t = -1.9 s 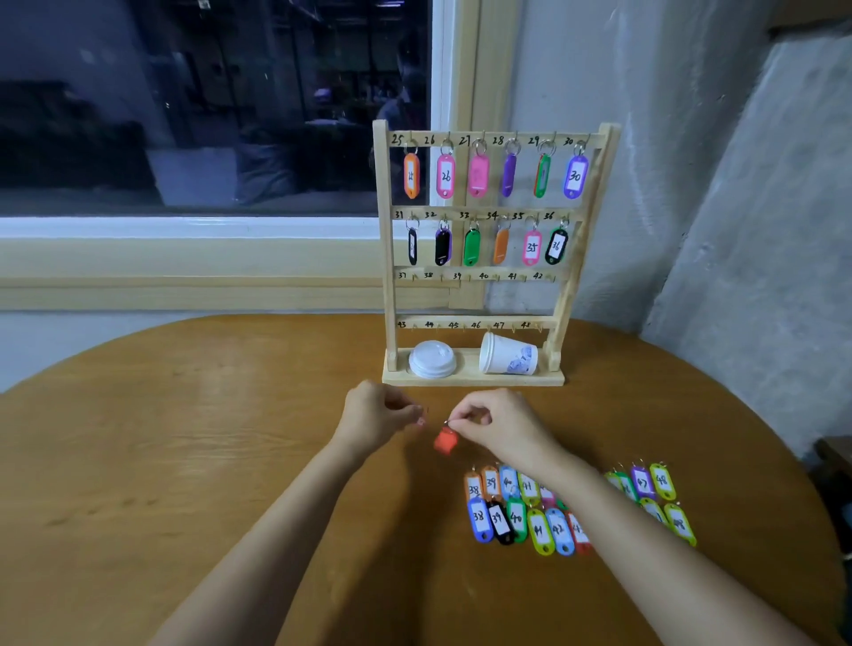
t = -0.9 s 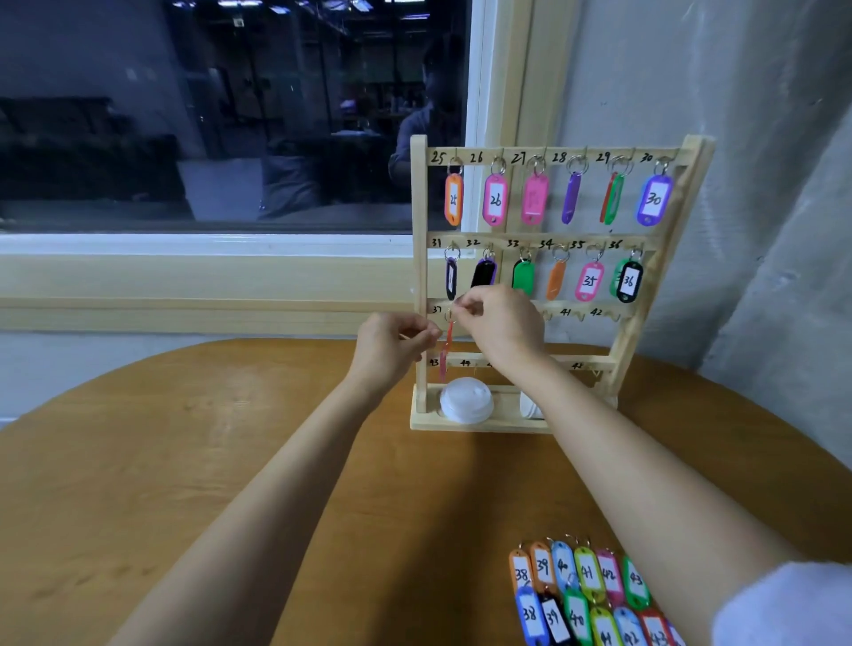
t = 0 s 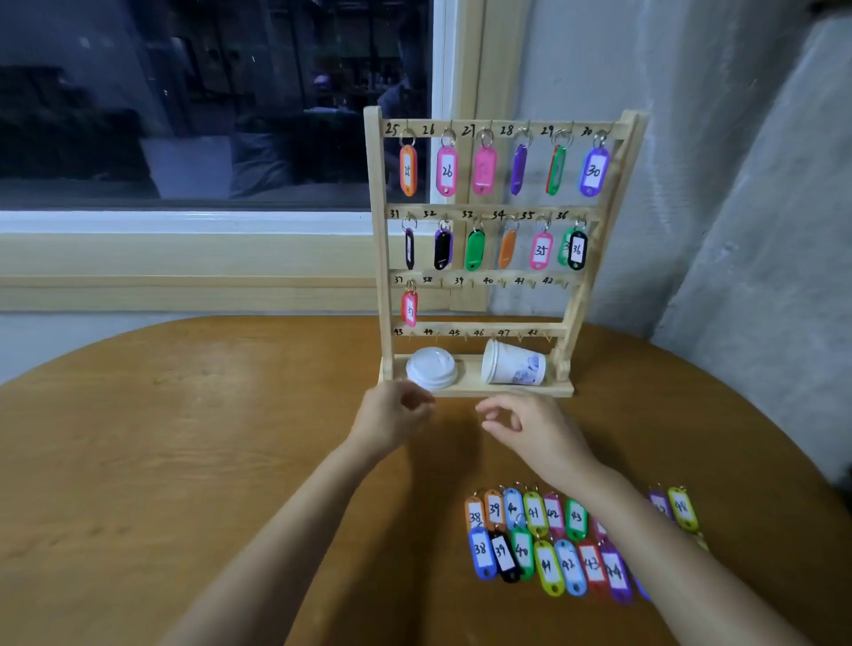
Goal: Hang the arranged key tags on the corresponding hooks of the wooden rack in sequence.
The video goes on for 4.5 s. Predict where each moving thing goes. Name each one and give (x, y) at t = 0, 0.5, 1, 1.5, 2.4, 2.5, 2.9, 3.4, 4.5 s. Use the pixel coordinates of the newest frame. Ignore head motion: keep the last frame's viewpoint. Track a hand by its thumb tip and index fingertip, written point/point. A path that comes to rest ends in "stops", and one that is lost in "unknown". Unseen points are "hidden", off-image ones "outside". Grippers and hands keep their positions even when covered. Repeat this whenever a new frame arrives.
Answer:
orange key tag 38: (475, 514) (473, 514) (470, 514) (448, 466) (435, 301) (439, 310) hidden hidden hidden
blue key tag 38: (482, 553) (482, 553) (479, 554) (461, 464) (450, 335) (450, 320) (442, 307) stops
left hand: (430, 408)/(431, 405) (479, 501)/(474, 495) (469, 492)/(469, 494) (439, 446)/(442, 453) (436, 272)/(439, 280) (435, 279)/(437, 284) (426, 306)/(429, 310) (441, 417)/(441, 417) (490, 485)/(493, 476)
right hand: (484, 422)/(475, 408) (506, 503)/(497, 493) (480, 520)/(474, 510) (478, 449)/(474, 453) (454, 308)/(451, 312) (453, 296)/(449, 298) (452, 277)/(447, 284) (486, 386)/(478, 374) (495, 525)/(498, 513)

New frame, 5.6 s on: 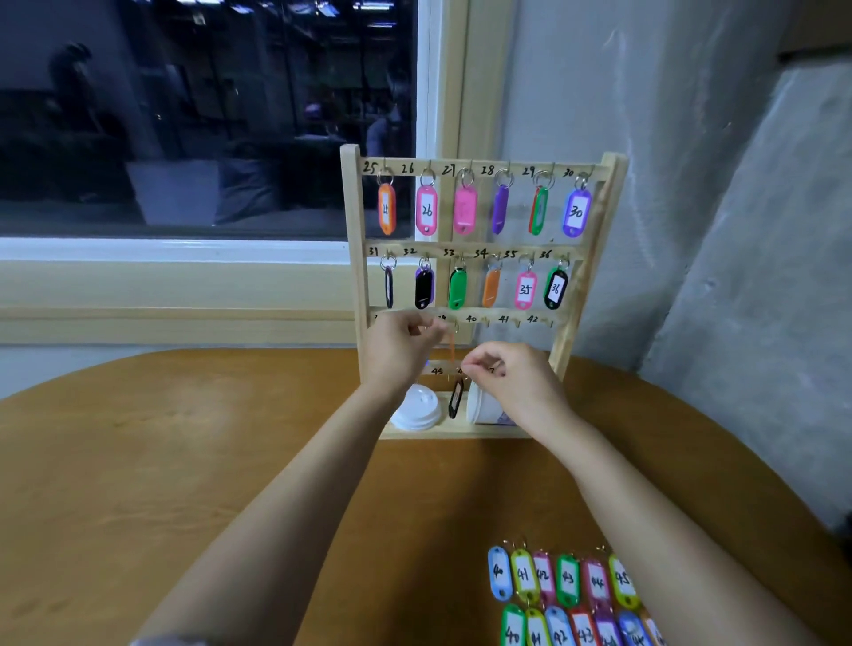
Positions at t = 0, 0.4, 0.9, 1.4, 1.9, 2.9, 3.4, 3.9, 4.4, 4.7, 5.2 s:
black key tag 39: (457, 398) (458, 363) (448, 349) stops
light blue key tag 40: (499, 573) (499, 573) (499, 573) (499, 573) (501, 577) (483, 553) (473, 433) (490, 340) (482, 346) stops
green key tag 40: (513, 627) (513, 627) (513, 627) (513, 627) (513, 627) (511, 601) (504, 451) (491, 374) (490, 345) stops
left hand: (445, 319)/(447, 330) (447, 317)/(446, 325) (435, 344)/(440, 345) (473, 531)/(471, 517) (498, 544)/(503, 535) (470, 518)/(468, 518) (462, 404)/(465, 410) (483, 313)/(485, 322) (476, 325)/(477, 326) (474, 356)/(475, 357) (500, 534)/(494, 523)
right hand: (465, 365)/(461, 370) (465, 331)/(461, 336) (463, 325)/(456, 317) (525, 506)/(518, 497) (544, 556)/(536, 550) (510, 564)/(510, 569) (503, 429)/(503, 431) (498, 355)/(496, 356) (495, 314)/(495, 319) (494, 326)/(492, 326) (526, 505)/(517, 487)

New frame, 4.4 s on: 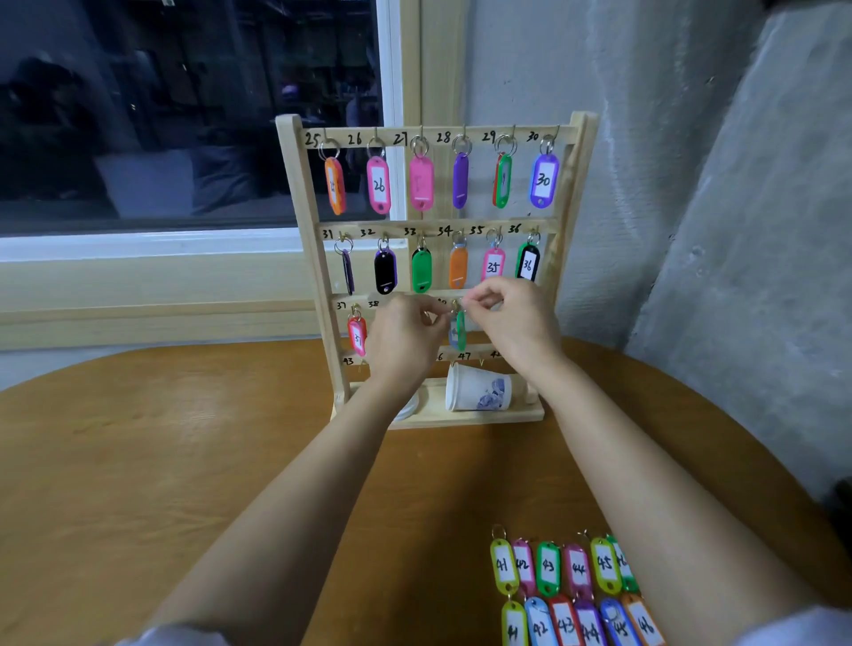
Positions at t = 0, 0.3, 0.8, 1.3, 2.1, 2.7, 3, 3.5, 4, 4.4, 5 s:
yellow key tag 41: (505, 566) (505, 566) (505, 566) (505, 568) (490, 557) (459, 457) (469, 371) (495, 322) (484, 344) hidden hidden
yellow key tag 41: (515, 625) (515, 625) (515, 625) (515, 625) (514, 628) (492, 484) (497, 391) (504, 348) (493, 327) (485, 331) (485, 331)
left hand: (445, 308)/(447, 309) (444, 342)/(445, 343) (477, 525)/(472, 513) (497, 523)/(489, 522) (478, 525)/(476, 532) (451, 443)/(452, 450) (465, 348)/(466, 358) (481, 291)/(483, 306) (475, 310)/(479, 313) (476, 397)/(477, 398) (515, 534)/(523, 530)
right hand: (464, 296)/(464, 302) (464, 309)/(462, 309) (502, 495)/(493, 476) (526, 574)/(516, 556) (508, 583)/(496, 573) (496, 468)/(498, 470) (498, 371)/(497, 373) (504, 316)/(501, 316) (497, 293)/(493, 299) (513, 373)/(505, 356) (563, 560)/(552, 547)

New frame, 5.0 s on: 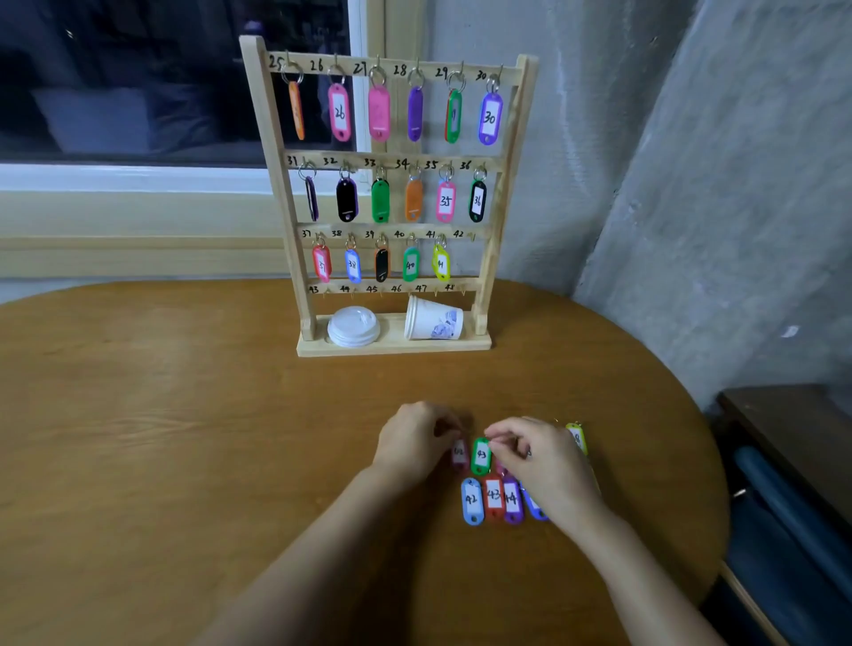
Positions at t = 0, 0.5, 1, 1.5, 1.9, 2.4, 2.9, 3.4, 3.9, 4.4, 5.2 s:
pink key tag 42: (459, 453) (453, 455) (434, 406) (462, 274) (467, 252) (467, 262) (467, 262) hidden hidden hidden hidden
light blue key tag 42: (473, 501) (472, 502) (468, 410) (486, 300) (483, 281) (478, 261) (468, 263) stops
green key tag 43: (481, 456) (481, 456) (481, 456) (481, 456) (481, 456) (481, 456) (481, 456) (481, 455) (471, 452) (404, 389) (312, 344)
red key tag 43: (494, 497) (494, 497) (494, 497) (494, 497) (494, 497) (494, 497) (494, 497) (494, 497) (494, 494) (439, 404) (330, 306)
left hand: (456, 431)/(464, 428) (445, 430)/(448, 427) (429, 389)/(435, 401) (464, 254)/(469, 265) (468, 222)/(468, 235) (463, 238)/(467, 244) (452, 387)/(454, 383) (481, 433)/(482, 430) (462, 431)/(463, 427) (397, 380)/(400, 386) (303, 328)/(301, 337)
right hand: (492, 445)/(484, 436) (473, 479)/(474, 472) (472, 391)/(468, 393) (491, 272)/(489, 273) (485, 252)/(485, 255) (480, 228)/(479, 234) (495, 374)/(489, 364) (512, 450)/(503, 443) (492, 459)/(495, 460) (439, 390)/(437, 395) (337, 283)/(333, 293)

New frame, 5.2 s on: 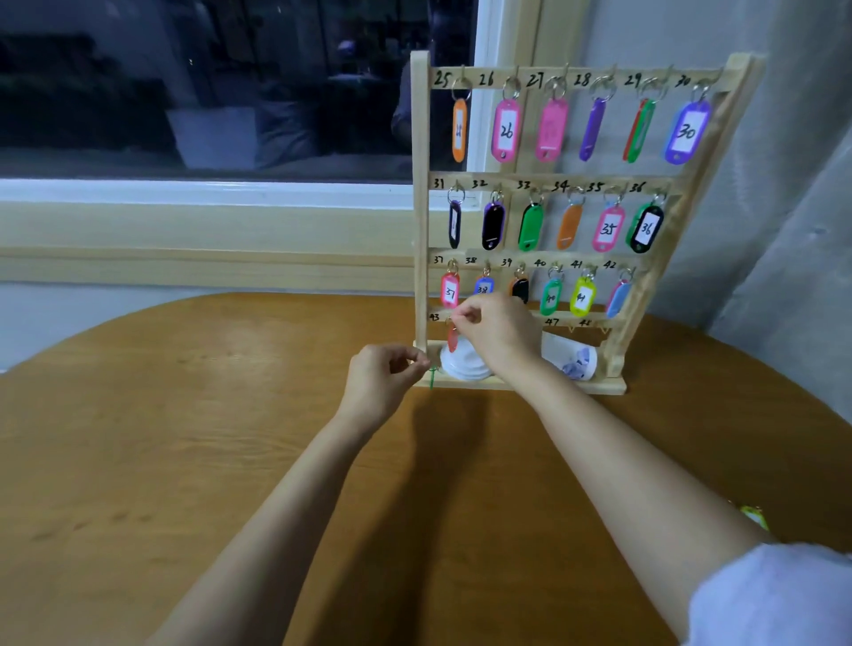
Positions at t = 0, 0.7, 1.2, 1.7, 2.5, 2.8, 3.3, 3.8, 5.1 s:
green key tag 43: (433, 378) (444, 343) stops
pink key tag 44: (663, 543) (663, 543) (663, 543) (663, 543) (641, 525) (641, 526) (619, 487) (496, 381) (483, 351)
purple key tag 44: (678, 604) (678, 604) (678, 604) (678, 604) (678, 604) (676, 600) (650, 530) (541, 413) (476, 350)
left hand: (427, 361)/(424, 370) (438, 322)/(439, 332) (520, 424)/(516, 412) (645, 510)/(640, 489) (640, 500)/(643, 497) (645, 502)/(651, 472) (602, 454)/(607, 462) (493, 366)/(492, 371) (462, 335)/(466, 335)
right hand: (464, 313)/(458, 323) (478, 358)/(470, 337) (596, 456)/(587, 436) (710, 517)/(700, 496) (678, 562)/(672, 542) (674, 563)/(673, 556) (658, 498)/(653, 506) (549, 398)/(544, 410) (494, 328)/(486, 322)

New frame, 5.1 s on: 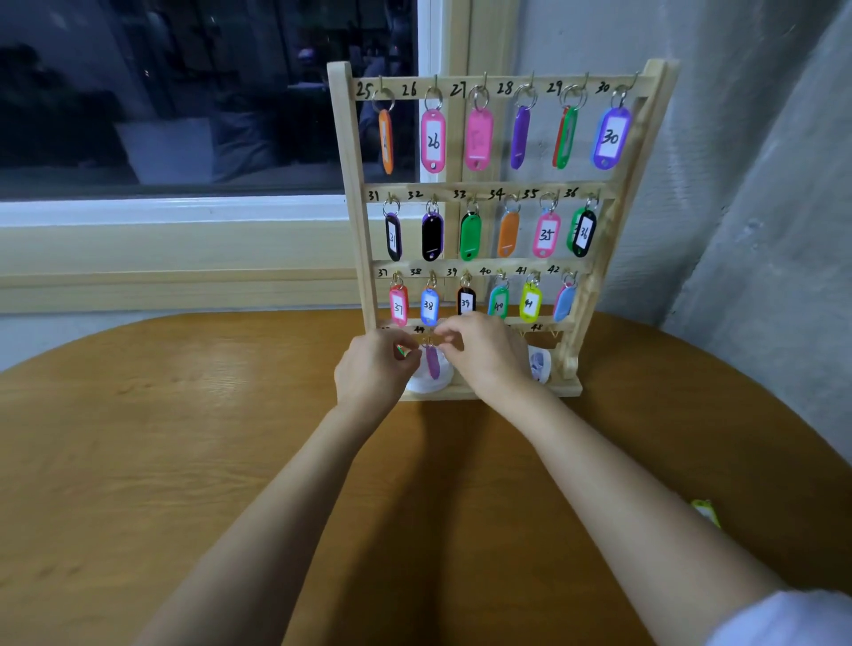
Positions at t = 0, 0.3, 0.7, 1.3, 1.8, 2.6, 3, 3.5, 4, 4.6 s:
yellow key tag 45: (661, 546) (661, 546) (661, 546) (661, 543) (648, 543) (600, 513) (505, 432) (464, 352) hidden hidden
blue key tag 45: (666, 606) (666, 606) (666, 606) (666, 606) (661, 602) (636, 571) (564, 446) (472, 376) (465, 353) (466, 357)
left hand: (414, 347)/(418, 347) (468, 406)/(464, 399) (599, 502)/(601, 480) (632, 508)/(630, 506) (610, 496)/(610, 498) (568, 483)/(568, 483) (496, 408)/(498, 408) (454, 327)/(457, 326) (449, 335)/(455, 335) (535, 451)/(534, 439)
right hand: (445, 338)/(437, 333) (519, 410)/(510, 400) (677, 496)/(665, 485) (674, 560)/(668, 547) (655, 570)/(653, 565) (619, 523)/(613, 528) (561, 428)/(565, 430) (479, 349)/(475, 357) (473, 322)/(473, 334) (586, 451)/(579, 438)

